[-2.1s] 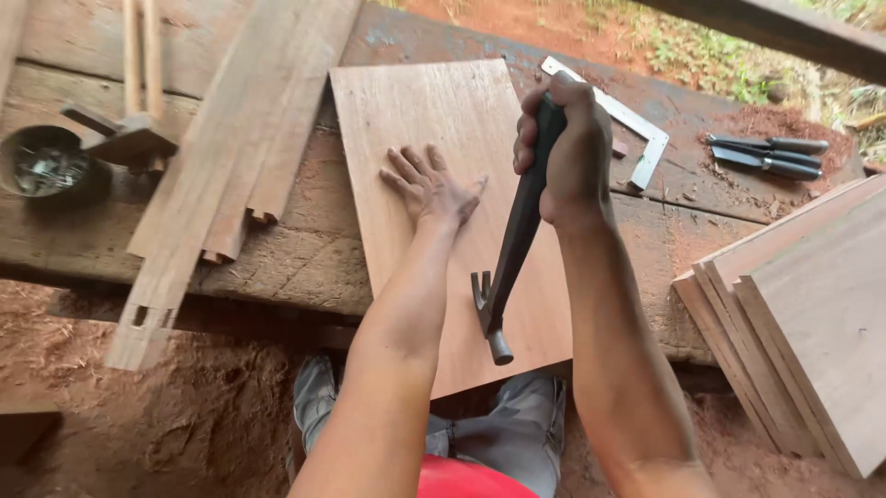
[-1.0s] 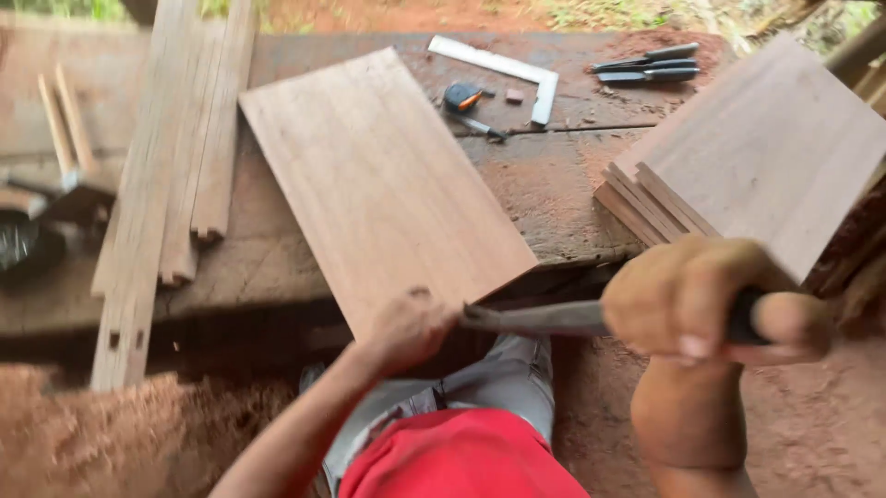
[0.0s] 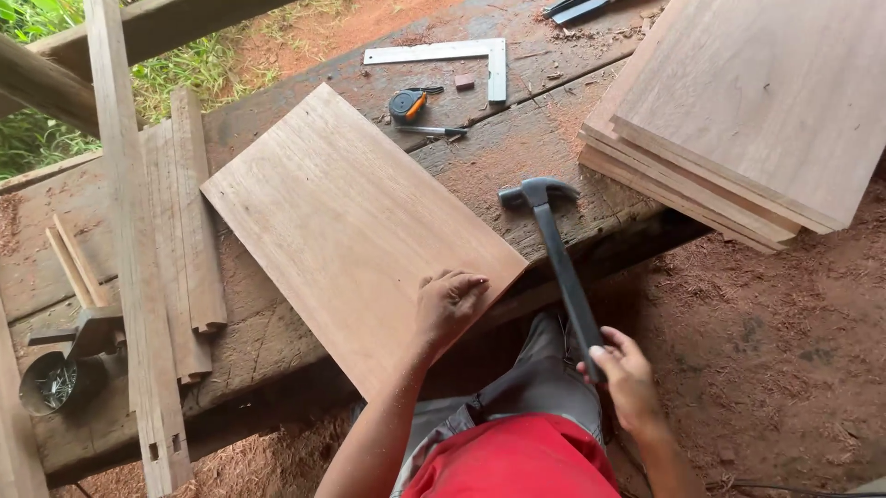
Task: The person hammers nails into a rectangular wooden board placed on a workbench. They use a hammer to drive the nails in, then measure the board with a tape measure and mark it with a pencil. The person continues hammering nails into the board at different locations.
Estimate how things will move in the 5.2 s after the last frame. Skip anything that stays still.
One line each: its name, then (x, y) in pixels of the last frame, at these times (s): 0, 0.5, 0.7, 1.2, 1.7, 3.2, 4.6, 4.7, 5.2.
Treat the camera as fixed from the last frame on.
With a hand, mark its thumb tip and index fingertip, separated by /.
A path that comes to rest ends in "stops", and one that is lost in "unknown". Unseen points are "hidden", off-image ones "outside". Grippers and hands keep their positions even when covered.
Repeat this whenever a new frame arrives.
black claw hammer: (565, 277) (567, 251) (615, 304) (579, 318) (564, 325) (610, 326) (666, 306) (627, 325) (592, 208)
left hand: (480, 283)/(482, 280) (487, 289)/(487, 283) (492, 292)/(492, 286) (489, 292)/(489, 287) (490, 291)/(488, 289) (505, 230)/(495, 232) (502, 224)/(491, 221) (503, 227)/(493, 221) (484, 201)/(481, 194)
right hand: (609, 341)/(610, 326) (562, 299)/(568, 305) (602, 342)/(609, 323) (574, 364)/(577, 308) (567, 363)/(568, 306) (605, 374)/(593, 326) (625, 359)/(633, 316) (632, 360)/(628, 345) (575, 225)/(582, 192)

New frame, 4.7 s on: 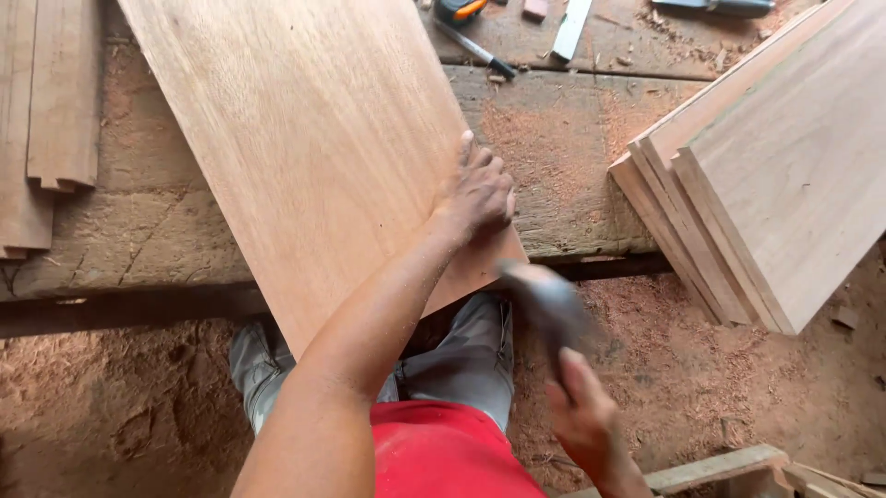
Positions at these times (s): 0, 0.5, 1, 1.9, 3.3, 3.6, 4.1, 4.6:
black claw hammer: (562, 339) (601, 224) (603, 213) (581, 189) stops
black and orange tape measure: (460, 7) (460, 7) (492, 19) (449, 339) (187, 372) (187, 370) (188, 369) (180, 381)
left hand: (512, 202)/(499, 188) (516, 168)/(513, 157) (515, 27)/outside (482, 360)/(466, 297) (184, 394)/(184, 374) (180, 393)/(181, 371) (179, 392)/(180, 374) (187, 392)/(190, 370)
right hand: (570, 384)/(571, 368) (594, 243)/(619, 213) (585, 195)/(593, 182) (508, 293)/(506, 283) (486, 247)/(485, 237) (481, 243)/(478, 231) (481, 241)/(479, 226) (487, 233)/(488, 221)

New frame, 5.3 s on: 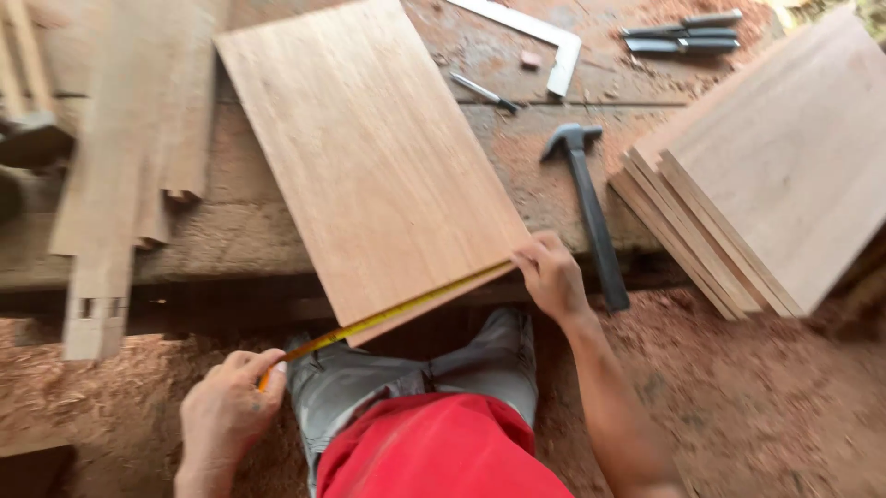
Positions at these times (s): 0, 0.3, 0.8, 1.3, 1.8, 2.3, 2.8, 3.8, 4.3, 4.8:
rectangular wooden board: (371, 159) (371, 159) (371, 159) (371, 159) (383, 155) (380, 159) (398, 117) (402, 119) (403, 104) (360, 158)
black and orange tape measure: (263, 378) (272, 372) (258, 273) (197, 218) stops
left hand: (279, 367)/(278, 353) (285, 363)/(282, 349) (286, 259)/(259, 243) (299, 235)/(288, 223) (368, 313)/(347, 286) (345, 303)/(357, 288) (432, 287)/(411, 231) (427, 311)/(409, 252) (390, 298)/(408, 226) (328, 320)/(342, 279)
right hand: (512, 258)/(517, 253) (533, 284)/(538, 277) (536, 290)/(536, 278) (543, 304)/(544, 294) (485, 282)/(487, 275) (533, 265)/(553, 244) (498, 276)/(494, 252) (506, 276)/(500, 258) (510, 273)/(492, 262) (493, 288)/(499, 263)

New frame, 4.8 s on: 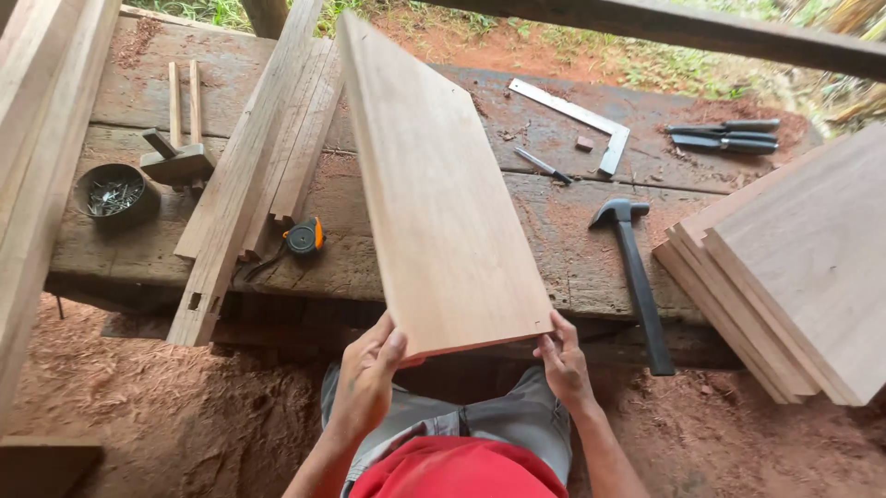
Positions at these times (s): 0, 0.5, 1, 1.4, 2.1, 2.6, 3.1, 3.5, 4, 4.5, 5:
rectangular wooden board: (440, 201) (459, 220) (461, 210) (457, 198) (463, 194) (459, 198) (446, 202) stops
left hand: (408, 332)/(421, 298) (401, 345)/(411, 331) (392, 344)/(405, 353) (386, 349)/(399, 362) (384, 333)/(412, 331) (385, 331)/(401, 327) (152, 220)/(149, 214) (149, 197)/(141, 189) (139, 200)/(132, 199) (268, 236)/(264, 225) (402, 325)/(403, 321)
right hand: (544, 335)/(550, 312) (543, 342)/(578, 307) (575, 335)/(609, 309) (615, 343)/(646, 328) (556, 331)/(583, 302) (562, 335)/(585, 311) (538, 316)/(559, 301) (515, 317)/(520, 299) (498, 329)/(504, 304) (514, 341)/(521, 315) (639, 341)/(667, 337)

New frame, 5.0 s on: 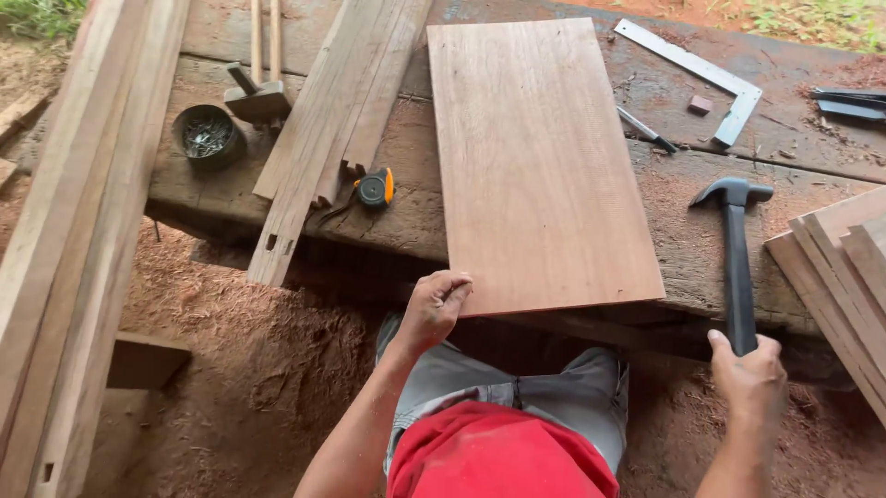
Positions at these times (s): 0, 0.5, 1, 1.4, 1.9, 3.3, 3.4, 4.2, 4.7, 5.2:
black claw hammer: (739, 270) (773, 306) (589, 358) (592, 350) (572, 331) (532, 332) (558, 339) (573, 353) (573, 348) (580, 351)
small metal nail: hidden hidden (468, 287) (467, 288) (466, 289) (459, 286) (458, 261) stops
left hand: (466, 287)/(467, 283) (457, 283)/(455, 271) (466, 290)/(467, 283) (467, 290)/(469, 284) (468, 291)/(470, 285) (459, 290)/(466, 282) (448, 272)/(452, 263) (470, 298)/(463, 269) (465, 284)/(470, 270) (477, 253)/(480, 247)
right hand: (723, 330)/(759, 330) (699, 367)/(710, 352) (586, 371)/(580, 358) (579, 370)/(584, 359) (576, 363)/(595, 329) (556, 367)/(570, 316) (574, 373)/(591, 329) (574, 392)/(584, 358) (570, 369)/(571, 338) (567, 363)/(573, 330)

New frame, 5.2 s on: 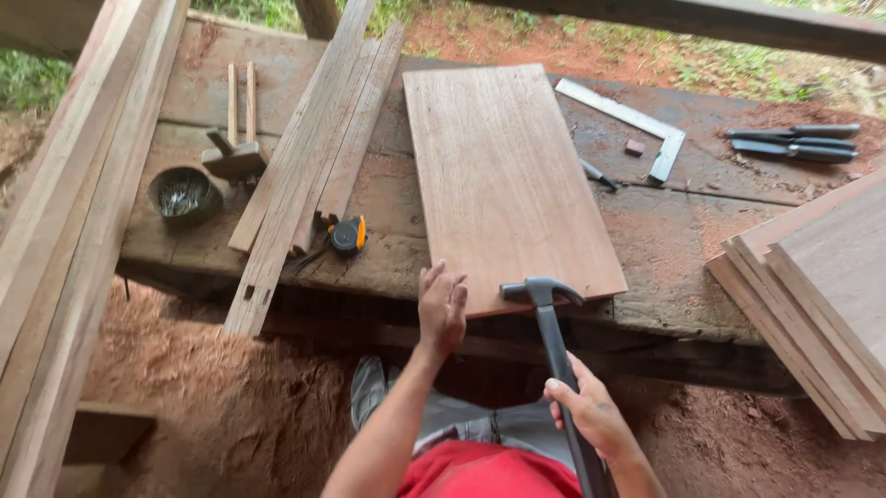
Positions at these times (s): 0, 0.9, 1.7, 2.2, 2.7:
black claw hammer: (559, 367) (564, 296) (488, 281) (499, 291) (568, 355)
rectangular wooden board: (505, 183) (493, 156) (493, 156) (493, 156) (502, 170)
left hand: (458, 280)/(460, 273) (460, 199)/(423, 180) (457, 198)/(417, 176) (453, 201)/(417, 180) (453, 218)/(427, 193)
right hand: (548, 383)/(551, 351) (567, 353)/(596, 300) (530, 346)/(534, 297) (531, 350)/(542, 305) (578, 399)/(598, 360)

